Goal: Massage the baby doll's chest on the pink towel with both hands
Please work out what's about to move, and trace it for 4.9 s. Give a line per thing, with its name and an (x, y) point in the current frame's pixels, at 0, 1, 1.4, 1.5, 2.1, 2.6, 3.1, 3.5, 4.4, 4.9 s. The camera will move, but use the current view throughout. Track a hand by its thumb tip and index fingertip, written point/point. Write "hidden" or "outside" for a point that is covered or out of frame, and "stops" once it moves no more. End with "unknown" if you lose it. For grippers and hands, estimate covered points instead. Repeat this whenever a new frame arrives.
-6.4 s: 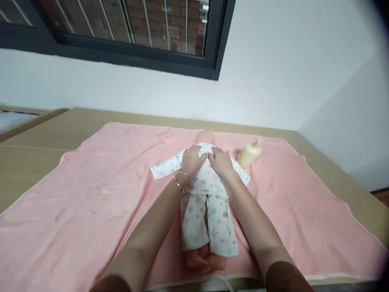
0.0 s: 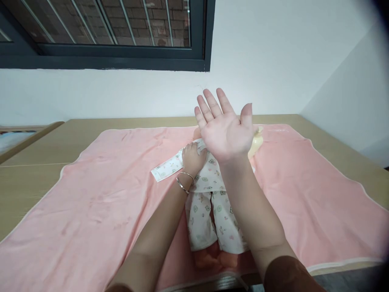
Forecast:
right hand: (249, 101)/(220, 82) (224, 131)/(211, 125) (233, 127)/(222, 124) (225, 131)/(220, 128) (208, 148)/(205, 142) (209, 147)/(207, 141) (210, 146)/(208, 141) (211, 148)/(210, 141) (211, 151)/(210, 145) (209, 151)/(211, 146)

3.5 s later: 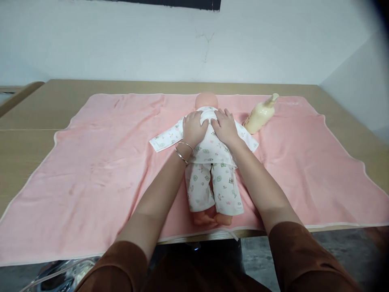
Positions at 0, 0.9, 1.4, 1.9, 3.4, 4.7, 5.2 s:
left hand: (206, 120)/(204, 113) (206, 120)/(203, 116) (206, 120)/(202, 114) (206, 120)/(202, 114) (183, 113)/(185, 106) (204, 102)/(210, 100) (248, 96)/(260, 106)
right hand: (213, 119)/(212, 112) (213, 122)/(213, 117) (211, 122)/(213, 118) (213, 119)/(215, 114) (202, 126)/(201, 114) (252, 104)/(241, 95) (274, 112)/(266, 96)

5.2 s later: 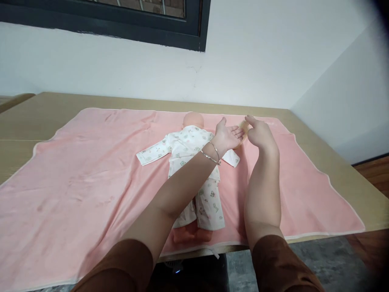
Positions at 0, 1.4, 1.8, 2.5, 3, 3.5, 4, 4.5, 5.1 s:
left hand: (227, 118)/(238, 126) (205, 127)/(215, 121) (178, 108)/(197, 107) (180, 124)/(184, 125) (178, 127)/(185, 130) (183, 130)/(188, 130) (190, 136)/(189, 129) (190, 137)/(186, 129) (189, 136)/(189, 134)
right hand: (249, 131)/(242, 118) (200, 131)/(192, 99) (177, 144)/(183, 113) (189, 142)/(184, 136) (190, 140)/(190, 132) (191, 138)/(194, 130) (197, 135)/(204, 130) (198, 136)/(202, 136) (198, 136)/(202, 136)

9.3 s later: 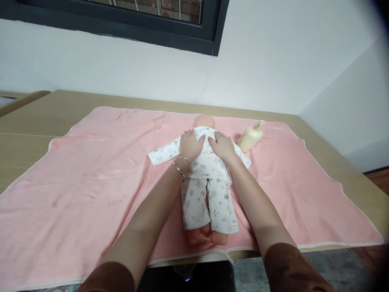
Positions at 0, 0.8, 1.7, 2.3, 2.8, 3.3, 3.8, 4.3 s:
left hand: (203, 135)/(198, 133) (202, 136)/(197, 131) (202, 136)/(200, 135) (203, 137)/(198, 135) (203, 138)/(201, 137) (196, 131)/(199, 128) (191, 127)/(198, 130) (191, 126)/(197, 129)
right hand: (209, 137)/(212, 135) (209, 137)/(213, 131) (210, 138)/(214, 137) (210, 138)/(213, 137) (209, 140)/(209, 136) (205, 139)/(206, 128) (205, 140)/(202, 132) (208, 138)/(205, 129)

